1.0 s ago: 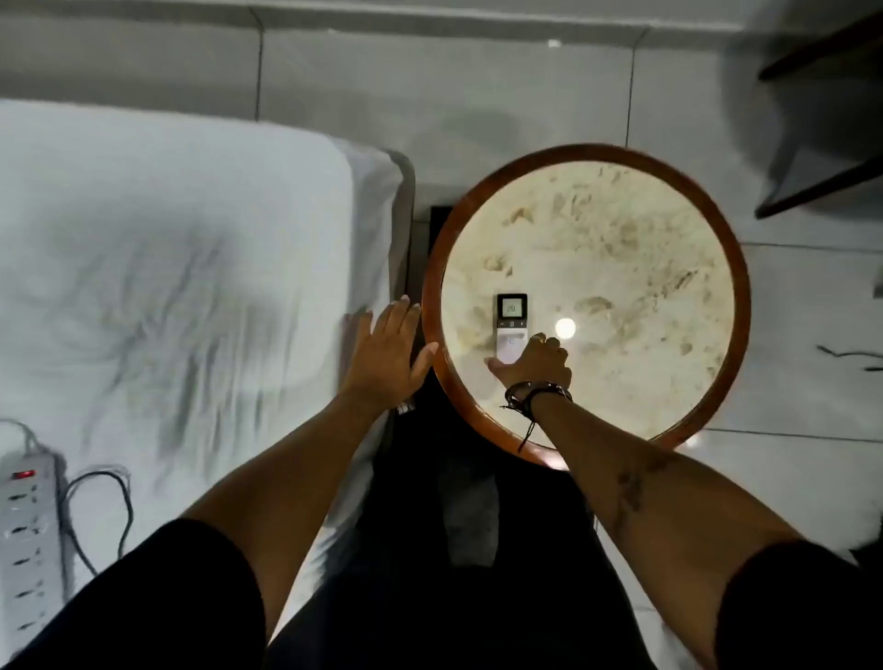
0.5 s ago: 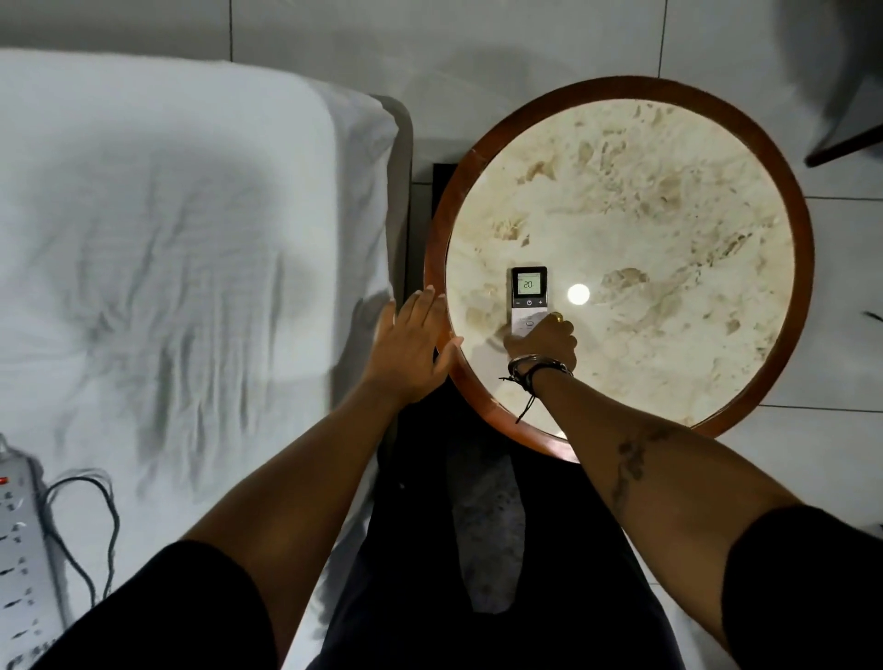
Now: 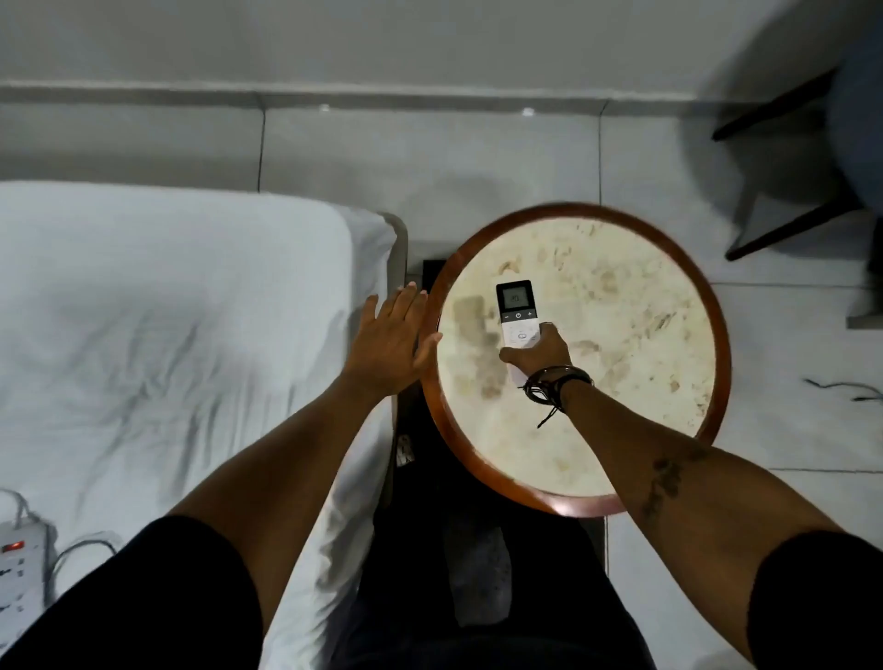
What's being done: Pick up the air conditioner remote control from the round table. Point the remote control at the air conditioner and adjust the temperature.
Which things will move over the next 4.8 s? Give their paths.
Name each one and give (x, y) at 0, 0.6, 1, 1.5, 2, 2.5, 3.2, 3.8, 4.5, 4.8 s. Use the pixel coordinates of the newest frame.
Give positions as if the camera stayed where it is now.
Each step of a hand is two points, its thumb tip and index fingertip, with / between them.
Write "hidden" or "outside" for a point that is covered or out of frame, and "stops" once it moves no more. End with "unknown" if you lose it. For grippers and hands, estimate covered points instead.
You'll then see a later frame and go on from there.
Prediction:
white air conditioner remote with black display: (520, 332) outside hidden hidden hidden hidden hidden hidden hidden hidden
right hand: (501, 352)/(527, 339) outside unknown

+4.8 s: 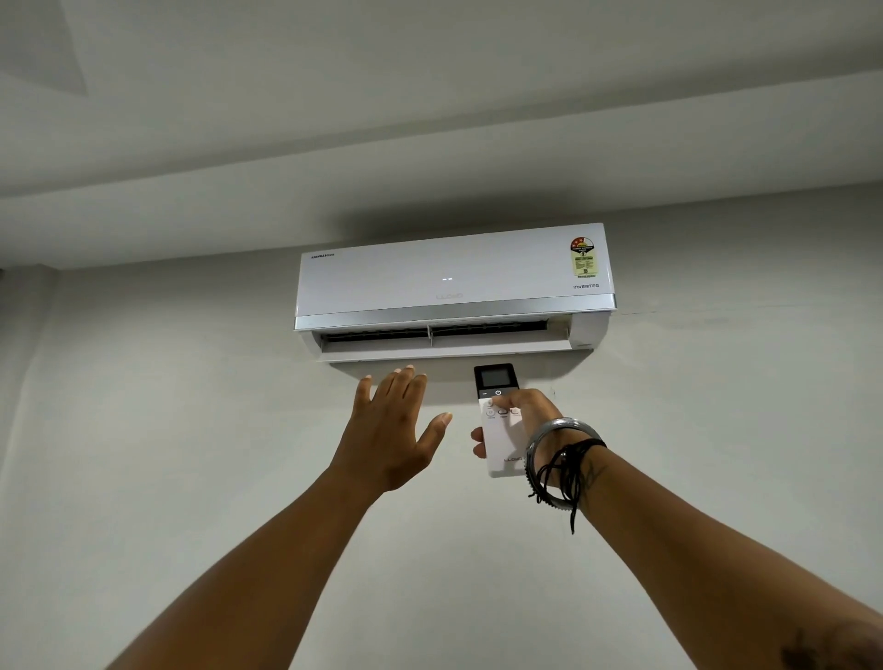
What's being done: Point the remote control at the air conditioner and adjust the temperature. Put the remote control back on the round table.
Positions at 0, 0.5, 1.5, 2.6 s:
white air conditioner remote with black display: (502, 420) (505, 427) outside hidden
left hand: (443, 414)/(422, 378) (438, 418)/(416, 382) outside/(443, 647) unknown
right hand: (494, 411)/(487, 420) (489, 419)/(489, 424) outside unknown

